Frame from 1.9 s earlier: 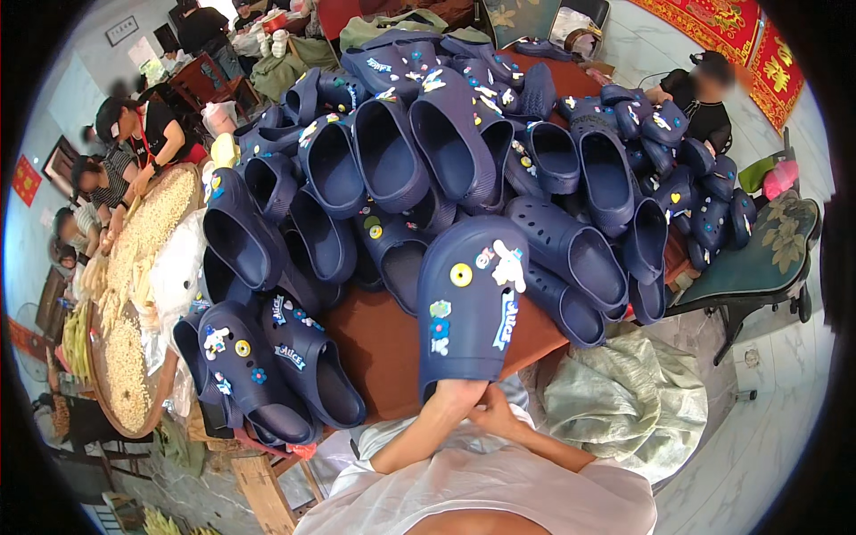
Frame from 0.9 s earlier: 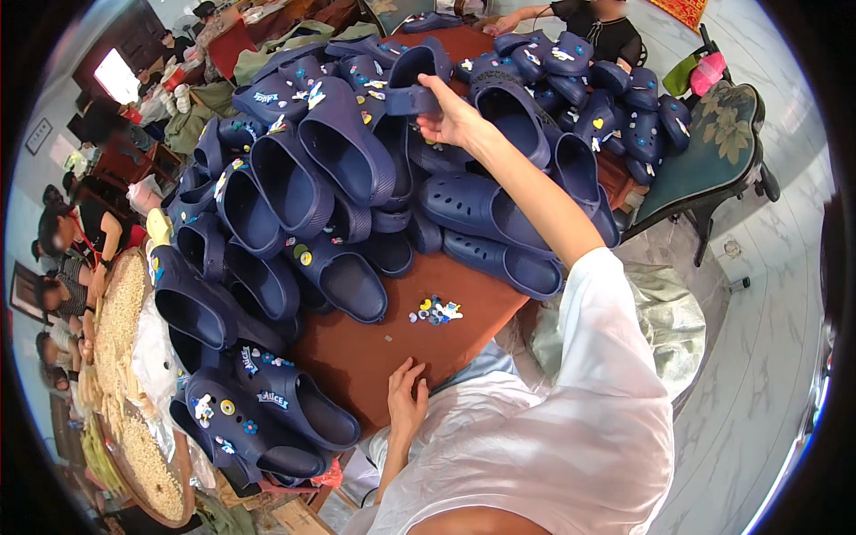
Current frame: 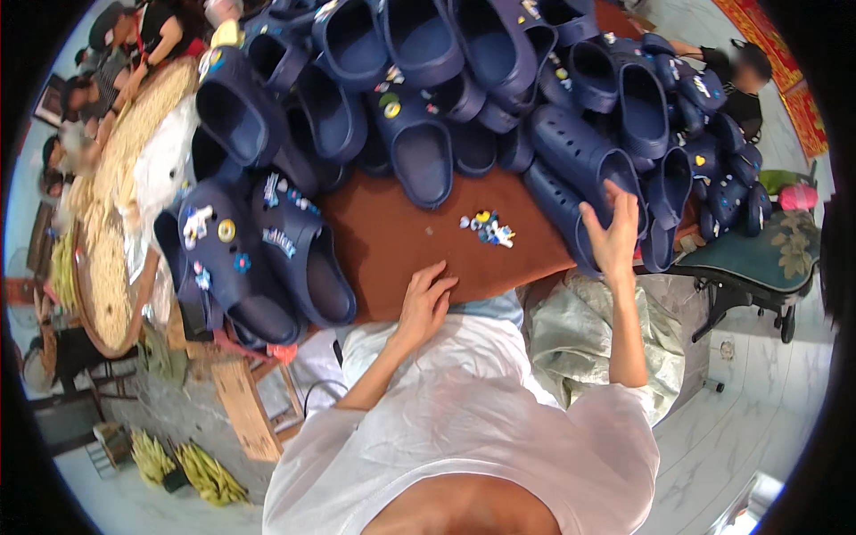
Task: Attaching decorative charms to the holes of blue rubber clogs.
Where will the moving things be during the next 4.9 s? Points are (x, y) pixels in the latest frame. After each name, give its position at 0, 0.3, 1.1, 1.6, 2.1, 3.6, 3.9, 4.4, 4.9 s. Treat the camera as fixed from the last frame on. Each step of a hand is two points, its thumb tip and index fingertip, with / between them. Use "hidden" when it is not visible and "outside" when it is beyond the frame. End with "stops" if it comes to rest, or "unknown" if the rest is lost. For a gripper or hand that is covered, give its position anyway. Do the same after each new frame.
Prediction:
navy rubber clog: (586, 160) (580, 163) (413, 263) (402, 269) stops
white cartoon dog charm: (500, 235) (500, 235) (500, 235) (500, 235) (500, 235) (421, 239) stops
left hand: (443, 295)/(452, 280) (442, 295)/(450, 281) (384, 299)/(378, 277) (378, 309)/(375, 286) (399, 300)/(394, 275) (390, 265)/(398, 249) (391, 267)/(400, 251) stops
right hand: (587, 206)/(608, 183) (591, 182)/(601, 174) (416, 299)/(420, 289) (447, 287)/(456, 259) (483, 263)/(483, 247) (422, 235)/(418, 228) (422, 235)/(416, 227) (426, 239)/(420, 229) (421, 243)/(425, 237)

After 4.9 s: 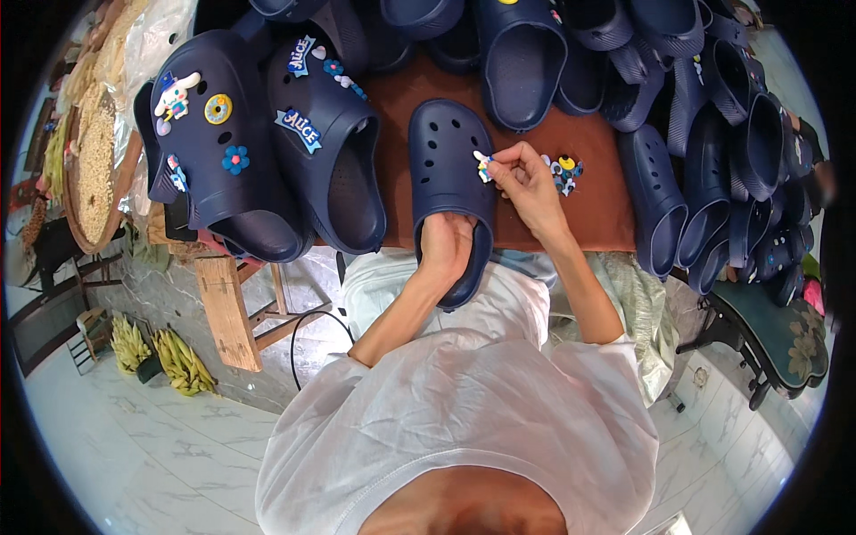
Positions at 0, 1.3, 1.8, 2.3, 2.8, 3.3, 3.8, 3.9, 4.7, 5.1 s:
navy rubber clog: (451, 198) (445, 197) (443, 202) (443, 202) (450, 200) (449, 206) (450, 212) (449, 215) (438, 217) (441, 219)
white cartoon dog charm: (483, 166) (483, 170) (485, 175) (483, 176) (486, 177) (497, 202) (501, 214) (500, 218) (478, 222) (480, 222)
lilac heart charm: (546, 160) (546, 160) (546, 160) (546, 160) (542, 156) (485, 148) (498, 161) (496, 164) (474, 165) (470, 166)
left hand: (439, 187)/(459, 174) (432, 186)/(451, 171) (422, 189)/(440, 173) (430, 172)/(450, 157) (432, 158)/(459, 141) (442, 177)/(468, 161) (442, 194)/(467, 179) (439, 197)/(464, 181) (418, 195)/(444, 181) (420, 194)/(446, 177)
right hand: (486, 168)/(492, 162) (485, 176)/(486, 164) (503, 186)/(497, 172) (567, 172)/(571, 164) (543, 161)/(549, 153) (489, 150)/(491, 146) (500, 162)/(501, 128) (498, 166)/(497, 128) (473, 171)/(488, 136) (569, 173)/(569, 155)

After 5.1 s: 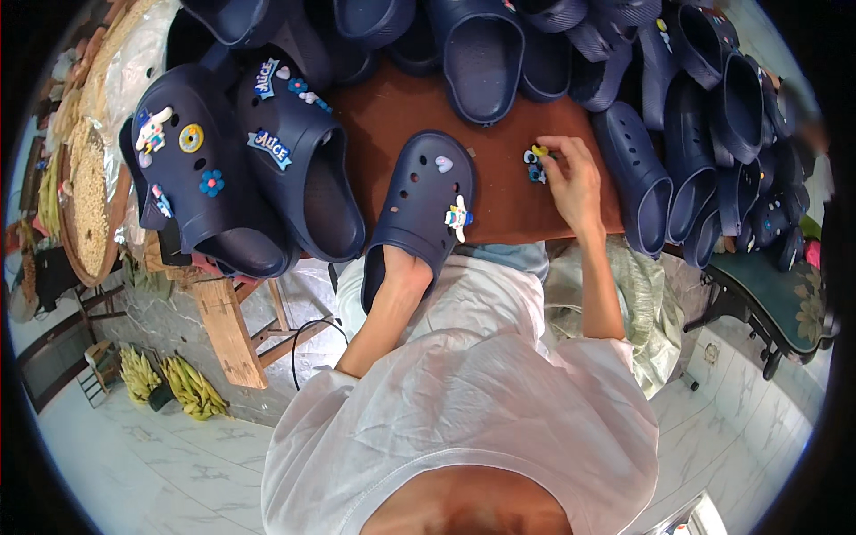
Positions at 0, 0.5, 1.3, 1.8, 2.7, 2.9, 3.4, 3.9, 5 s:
navy rubber clog: (421, 219) (423, 218) (424, 223) (423, 227) (423, 232) (426, 232) stops
white cartoon dog charm: (459, 218) (465, 217) (478, 229) (477, 235) (476, 242) (477, 244) stops
lilac heart charm: (444, 165) (451, 163) (481, 177) (485, 181) (485, 190) (486, 192) stops
yellow donut charm: (539, 150) (544, 148) (460, 166) (462, 169) (462, 172) (464, 174) (466, 176) (473, 176) (479, 178)
left hand: (398, 197)/(423, 178) (400, 201)/(425, 184) (422, 204)/(436, 192) (423, 202)/(441, 193) (423, 205)/(441, 198) (426, 205)/(445, 199) (427, 207)/(445, 200) (429, 208)/(447, 201) (434, 209)/(450, 198)
right hand: (545, 159)/(543, 142) (548, 154)/(546, 141) (468, 163)/(464, 153) (470, 165)/(463, 155) (464, 178)/(454, 162) (467, 178)/(460, 167) (471, 180)/(470, 167) (472, 184)/(474, 166) (481, 180)/(475, 165)

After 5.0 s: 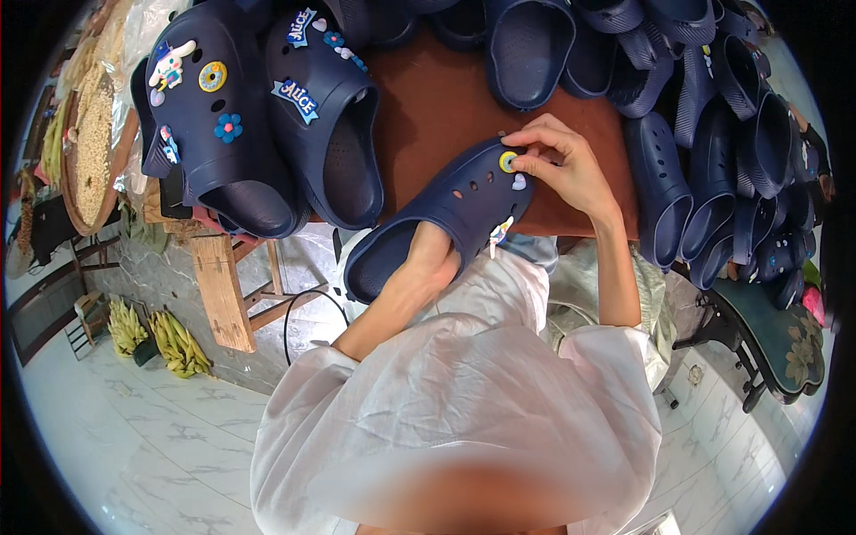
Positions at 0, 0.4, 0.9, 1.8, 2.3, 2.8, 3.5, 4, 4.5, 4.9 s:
navy rubber clog: (445, 217) (449, 215) (448, 213) (445, 219) (441, 207) (446, 200) (446, 202) (455, 199) (457, 199) (463, 202)
white cartoon dog charm: (500, 234) (498, 237) (498, 238) (490, 239) (480, 222) (490, 217) (502, 218) (505, 219) (510, 221) (513, 223)
lilac heart charm: (519, 182) (518, 185) (518, 188) (507, 188) (493, 168) (501, 161) hidden hidden hidden hidden
yellow donut charm: (510, 162) (503, 163) (504, 166) (494, 167) (473, 148) (481, 142) (495, 139) (507, 137) stops
pale blue heart charm: hidden hidden hidden (563, 149) (562, 149) (561, 150) (470, 168) (474, 165) (474, 161) (486, 169)
left hand: (457, 187)/(473, 179) (452, 188)/(474, 185) (453, 187)/(472, 184) (441, 188)/(461, 184) (424, 184)/(444, 177) (437, 178)/(455, 171) (449, 179)/(462, 171) (451, 186)/(468, 177) (455, 199)/(470, 183) (459, 217)/(470, 192)
right hand: (511, 164)/(507, 149) (503, 166)/(496, 151) (505, 177)/(499, 158) (495, 177)/(490, 158) (540, 151)/(534, 136) (567, 156)/(568, 144) (483, 176)/(486, 162) (493, 178)/(485, 166) (489, 185)/(478, 166) (503, 174)/(494, 161)

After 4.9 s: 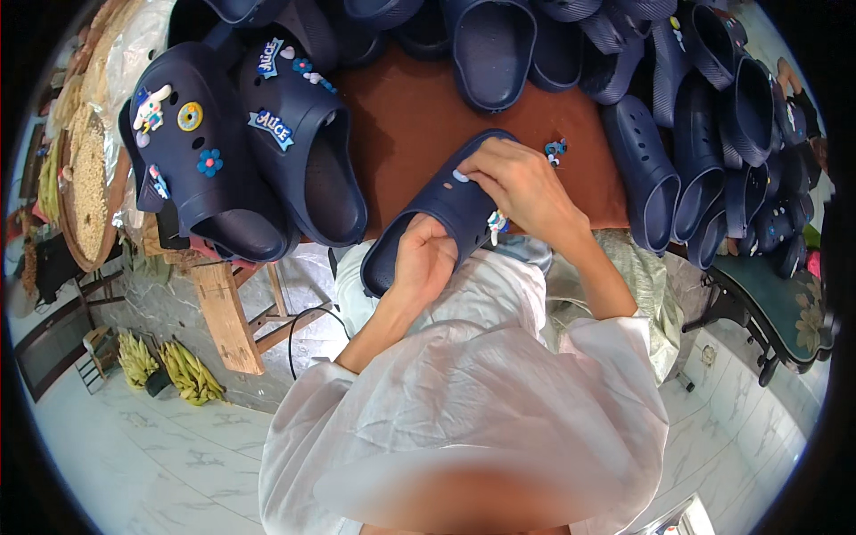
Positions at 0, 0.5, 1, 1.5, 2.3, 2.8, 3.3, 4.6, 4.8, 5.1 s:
white cartoon dog charm: (496, 225) (496, 223) (492, 206) (492, 202) (493, 196) (492, 197) (492, 197) (494, 202) (493, 201) (496, 212)
pale blue heart charm: (460, 175) (461, 173) (447, 164) (445, 162) (446, 160) (445, 161) (445, 160) (447, 162) (446, 162) (456, 174)
pale lilac bow charm: (547, 163) (547, 163) (547, 163) (545, 164) (472, 224) (475, 221) (475, 218) (477, 221) (477, 222) (486, 229)
small pink and blue charm: (562, 144) (562, 144) (562, 144) (562, 144) (562, 144) (562, 144) (562, 144) (561, 149) (565, 150) (485, 185)
left hand: (441, 225)/(451, 199) (437, 218)/(457, 195) (413, 211)/(441, 182) (425, 218)/(442, 191) (464, 231)/(470, 216) (465, 233)/(468, 215) (475, 231)/(467, 211) (422, 193)/(438, 180) (412, 180)/(435, 174) (439, 202)/(450, 189)
right hand: (479, 178)/(468, 166) (486, 181)/(471, 168) (562, 151)/(554, 139) (553, 166)/(559, 158) (476, 234)/(477, 223) (481, 229)/(485, 218) (482, 230)/(485, 217) (560, 155)/(567, 141) (566, 157)/(569, 144) (496, 191)/(491, 177)

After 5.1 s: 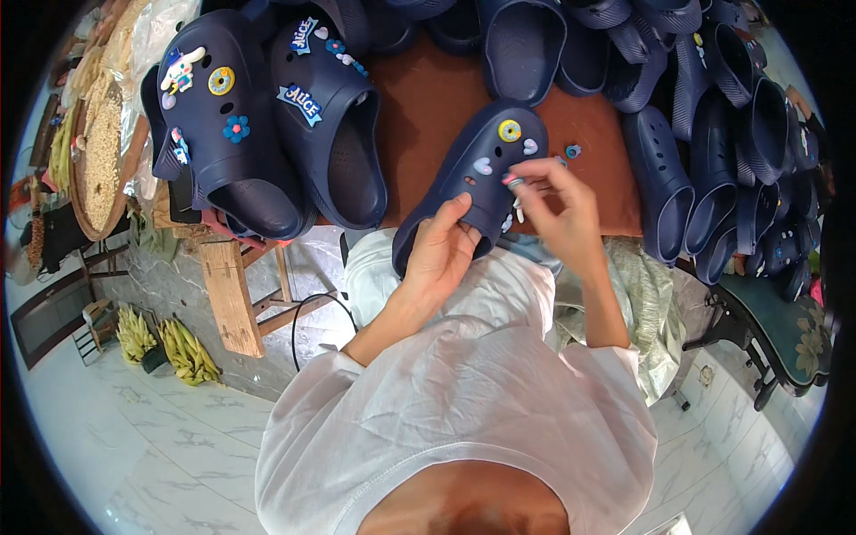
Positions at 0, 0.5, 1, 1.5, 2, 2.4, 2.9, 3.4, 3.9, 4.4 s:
navy rubber clog: (472, 187) (465, 188) (472, 178) (470, 174) (457, 171) (468, 179) (468, 179) (468, 179) (468, 179) (462, 171)
white cartoon dog charm: (518, 207) (512, 203) (507, 199) (502, 195) (495, 181) (503, 171) stops
lilac heart charm: (530, 147) (539, 155) (525, 144) (510, 142) (496, 125) (499, 115) stops
yellow donut charm: (510, 130) (527, 140) (505, 126) (488, 124) (472, 109) (476, 100) stops
pale blue heart charm: (483, 166) (496, 173) (473, 157) (455, 159) (442, 146) (451, 134) stops
pale lilac bow charm: (507, 223) (498, 222) (490, 220) (482, 218) (472, 206) (488, 195) (488, 195) (488, 195) (488, 195) (480, 196)
small pink and blue charm: (511, 179) (480, 193) (452, 172) (446, 164) (441, 156) (436, 149) stops
left hand: (463, 192)/(474, 181) (476, 203)/(483, 190) (451, 171)/(462, 165) (431, 164)/(433, 159) (414, 147)/(427, 145) (424, 213)/(422, 191) (563, 357)/(561, 348) (555, 387)/(555, 378) (486, 250)/(490, 249) (443, 181)/(451, 169)
right hand: (520, 186)/(516, 172) (492, 196)/(491, 186) (479, 188)/(470, 171) (601, 99)/(600, 91) (597, 89)/(596, 82) (607, 88)/(602, 80) (609, 91)/(603, 85) (609, 88)/(604, 82) (569, 120)/(566, 117) (470, 239)/(501, 195)

